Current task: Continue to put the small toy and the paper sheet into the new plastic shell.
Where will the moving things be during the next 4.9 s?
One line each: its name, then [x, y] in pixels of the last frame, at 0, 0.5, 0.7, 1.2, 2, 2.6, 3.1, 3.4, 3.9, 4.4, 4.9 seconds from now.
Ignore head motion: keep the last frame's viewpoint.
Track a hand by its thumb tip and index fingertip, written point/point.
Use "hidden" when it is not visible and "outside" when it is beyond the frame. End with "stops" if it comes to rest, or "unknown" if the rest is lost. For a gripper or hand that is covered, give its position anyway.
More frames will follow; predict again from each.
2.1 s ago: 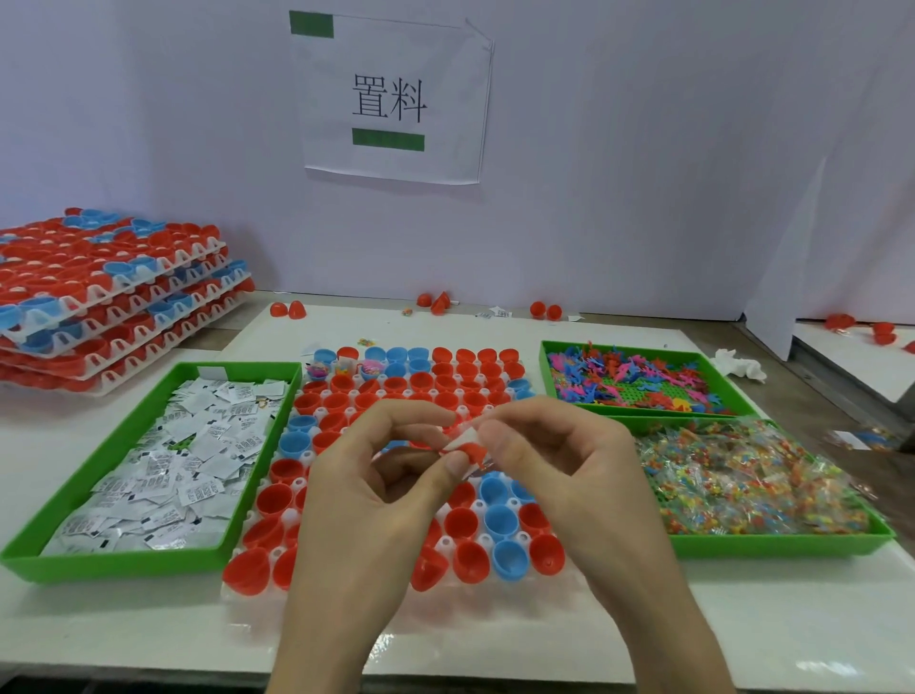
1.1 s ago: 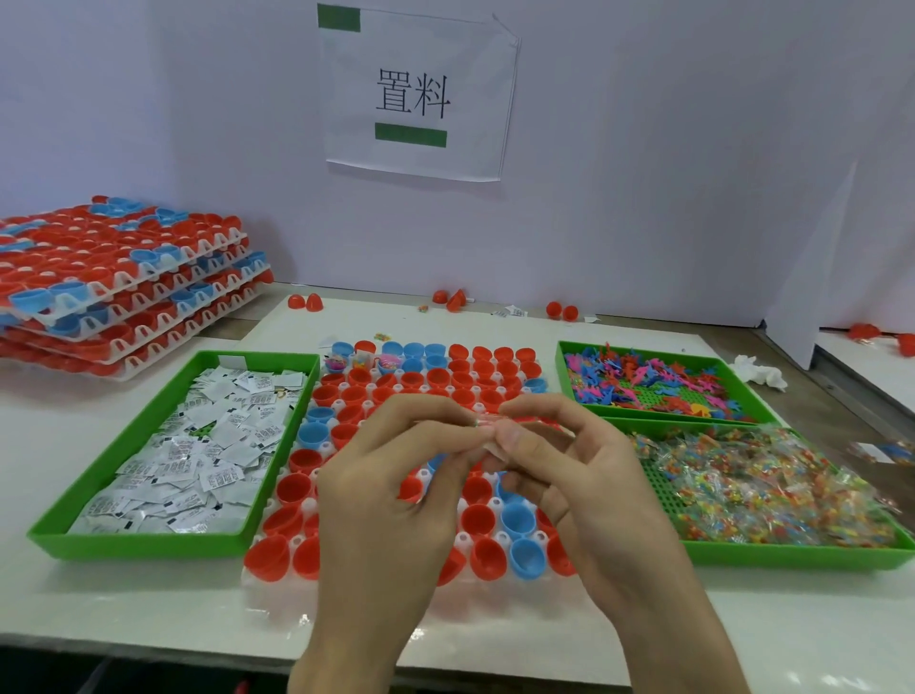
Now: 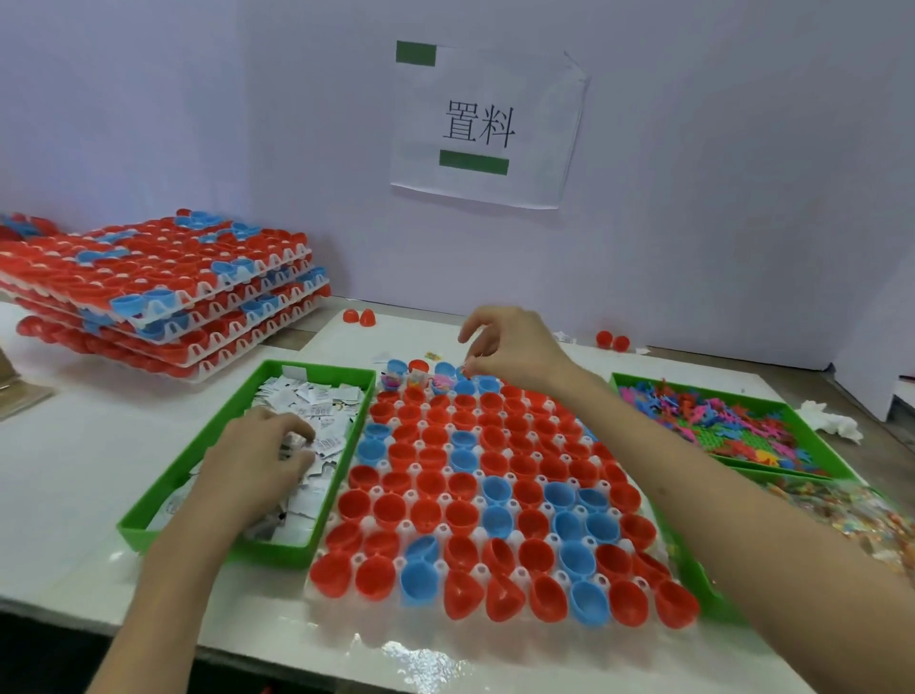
white paper slip: hidden hidden hidden hidden hidden [443, 401] [574, 463] [594, 472] [543, 484] [542, 491] [537, 491]
dark blue plastic toy: hidden hidden hidden hidden hidden [682, 390] [600, 473] [616, 476] [563, 492] stops
left hand: [315, 452]/[315, 435] [311, 455]/[310, 448] [310, 454]/[309, 445] [310, 454]/[308, 445] [282, 427]/[286, 420] [464, 425]/[446, 391] [563, 471]/[564, 436] [605, 502]/[613, 448] [547, 513]/[563, 467] stops
right hand: [469, 371]/[464, 344] [466, 384]/[452, 370] [463, 386]/[454, 366] [470, 380]/[458, 371] [660, 433]/[658, 428] [686, 386]/[687, 366] [592, 473]/[595, 438] [591, 482]/[597, 435] [680, 517]/[668, 489] [687, 516]/[669, 495] [686, 494]/[689, 500]

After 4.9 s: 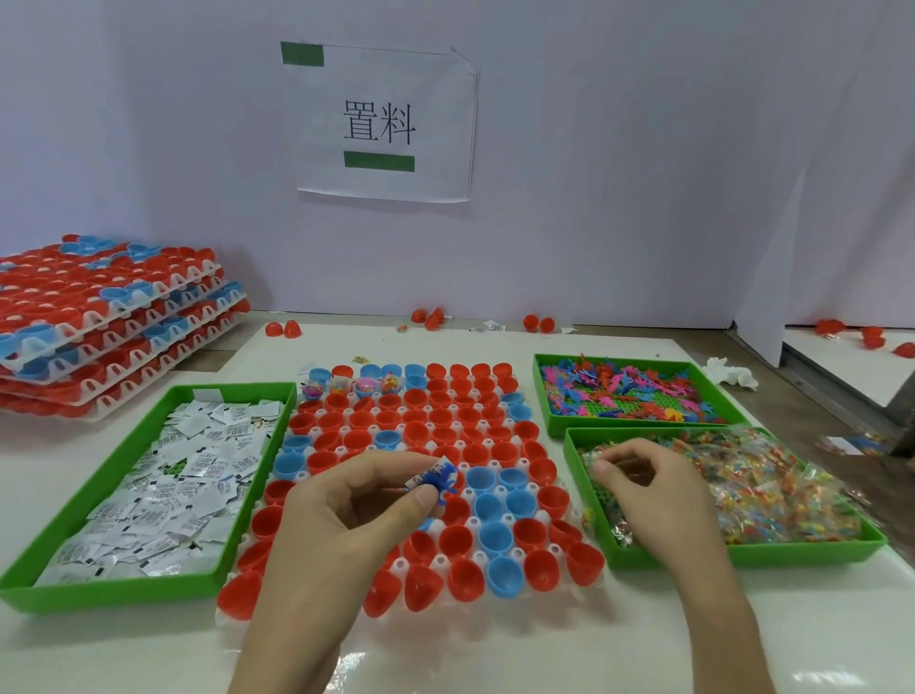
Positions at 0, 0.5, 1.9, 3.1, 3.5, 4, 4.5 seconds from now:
white paper slip: [425, 479] [456, 473] hidden hidden hidden hidden hidden
dark blue plastic toy: [443, 475] [474, 472] [422, 355] [406, 380] stops
clear packet of colorful bits: [600, 461] [473, 446] hidden hidden hidden hidden hidden
left hand: [442, 497]/[443, 453] [480, 502]/[475, 453] [215, 488]/[208, 471] [227, 478]/[212, 462] [226, 481]/[215, 466] [216, 486]/[207, 489] [122, 432]/[139, 429]
right hand: [595, 459]/[596, 464] [486, 451]/[482, 441] [435, 347]/[424, 346] [410, 377]/[410, 377] [407, 343]/[409, 348] [577, 400]/[573, 397] [584, 403]/[581, 395]

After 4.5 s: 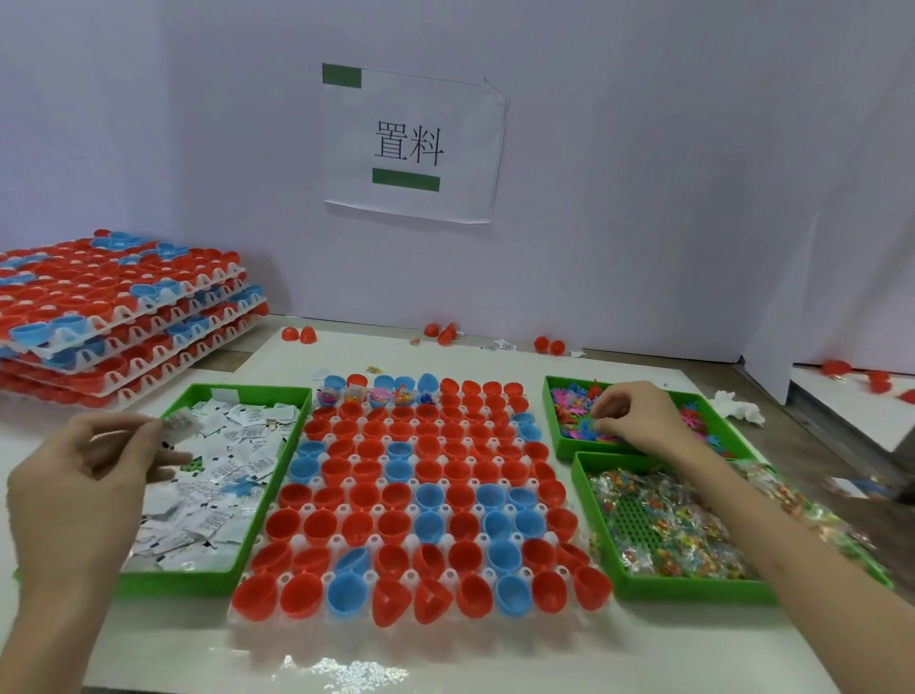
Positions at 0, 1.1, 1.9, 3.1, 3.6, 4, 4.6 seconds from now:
white paper slip: [177, 426] [472, 467] [470, 483] [488, 462] [476, 465] [475, 460] [481, 465]
light blue plastic toy: [589, 426] [491, 457] [431, 476] hidden hidden hidden hidden
left hand: [147, 426]/[163, 424] [478, 465]/[482, 441] [460, 488]/[465, 450] [477, 475]/[488, 436] [459, 474]/[474, 439] [464, 465]/[471, 448] [438, 445]/[470, 439]
right hand: [594, 428]/[592, 419] [502, 452]/[504, 444] [597, 498]/[584, 485] [498, 474]/[501, 450] [481, 471]/[478, 457] [479, 473]/[475, 462] [491, 465]/[487, 447]

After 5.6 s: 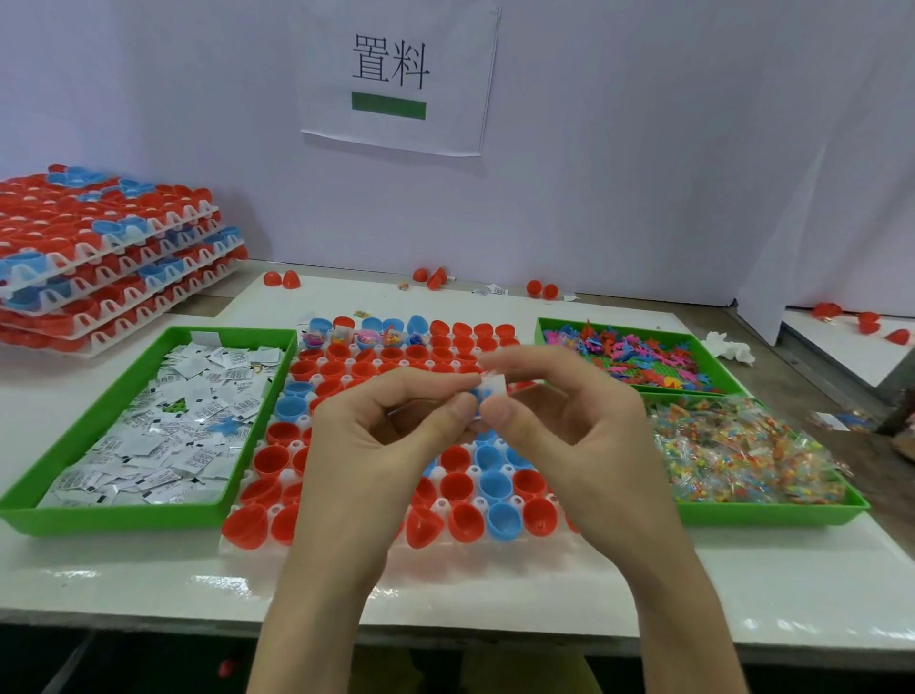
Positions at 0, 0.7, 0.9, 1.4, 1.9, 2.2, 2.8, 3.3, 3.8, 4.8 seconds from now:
light blue plastic toy: [479, 393] [488, 314] [461, 315] [432, 338] [431, 338] [440, 338] stops
white paper slip: hidden hidden hidden hidden hidden hidden [196, 354] [455, 332] [514, 382] [500, 355]
red plastic toy: hidden hidden hidden hidden hidden hidden hidden [582, 269] [530, 386] [508, 375]
left hand: [473, 405]/[485, 380] [316, 381]/[326, 368] [231, 401]/[235, 385] [241, 415]/[242, 405] [237, 422]/[237, 401] [235, 424]/[233, 415] [203, 353]/[200, 362] [450, 339]/[464, 353] [506, 385]/[535, 402] [519, 394]/[508, 365]
right hand: [482, 389]/[482, 357] [496, 300]/[501, 276] [464, 303]/[458, 287] [440, 326]/[434, 318] [435, 330]/[430, 323] [497, 299]/[484, 305] [564, 358]/[569, 356] [599, 277]/[589, 255] [537, 394]/[533, 370] [615, 455]/[606, 436]

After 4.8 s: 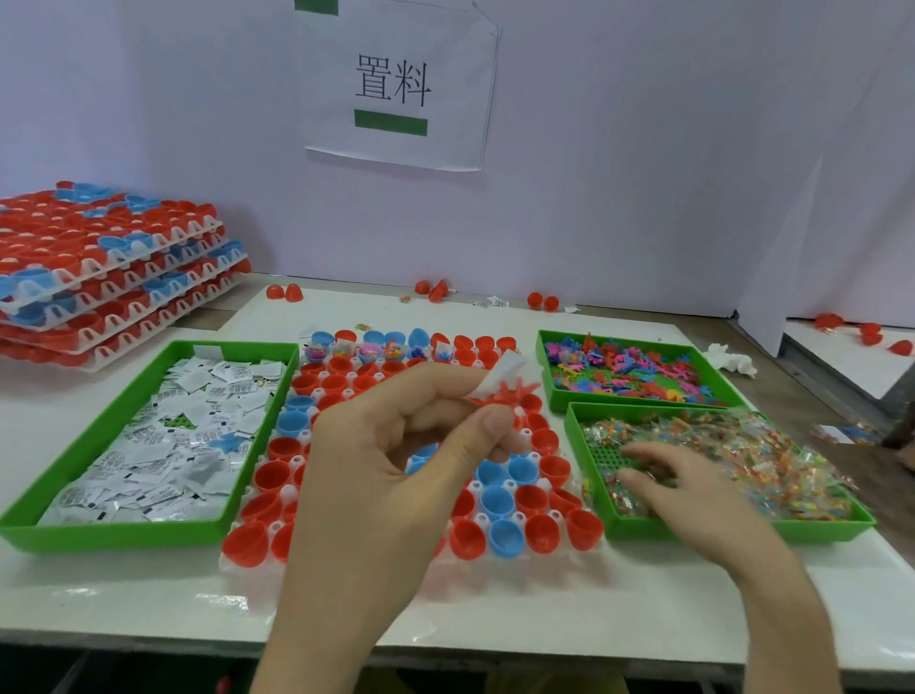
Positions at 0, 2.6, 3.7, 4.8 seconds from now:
white paper slip: [500, 375] [533, 411] [517, 377] [501, 380]
red plastic toy: [509, 395] [523, 429] [512, 390] [494, 391]
clear packet of colorful bits: hidden [563, 382] [520, 371] [508, 385]
left hand: [520, 415]/[509, 385] [546, 414]/[554, 420] [519, 395]/[524, 378] [508, 399]/[489, 375]
right hand: [617, 470]/[609, 450] [560, 408]/[577, 373] [525, 387]/[544, 380] [512, 394]/[531, 383]

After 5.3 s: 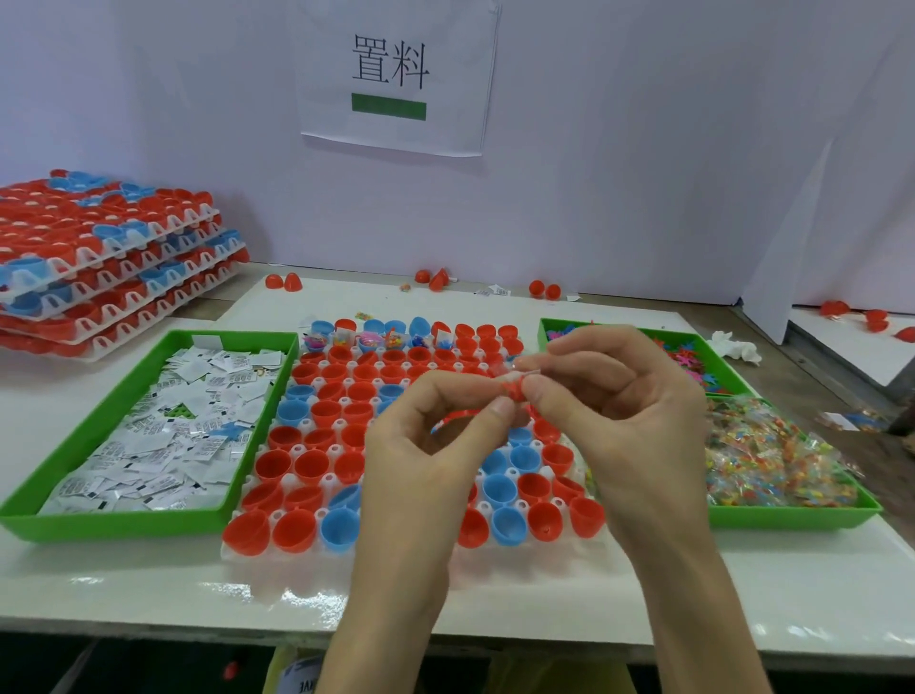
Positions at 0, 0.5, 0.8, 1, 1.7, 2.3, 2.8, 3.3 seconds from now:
red plastic toy: [515, 388] [473, 316] [464, 339] stops
left hand: [512, 405]/[515, 396] [238, 419]/[239, 399] [225, 406]/[228, 396] [223, 406]/[228, 397] [227, 411]/[232, 401] [244, 438]/[240, 427] [221, 404]/[226, 416] [220, 389]/[216, 407]
right hand: [519, 383]/[546, 350] [479, 309]/[468, 297] [469, 326]/[456, 319] [469, 334]/[458, 327] [464, 342]/[456, 334] [570, 352]/[566, 352] [582, 354]/[583, 361] [583, 367]/[581, 357]

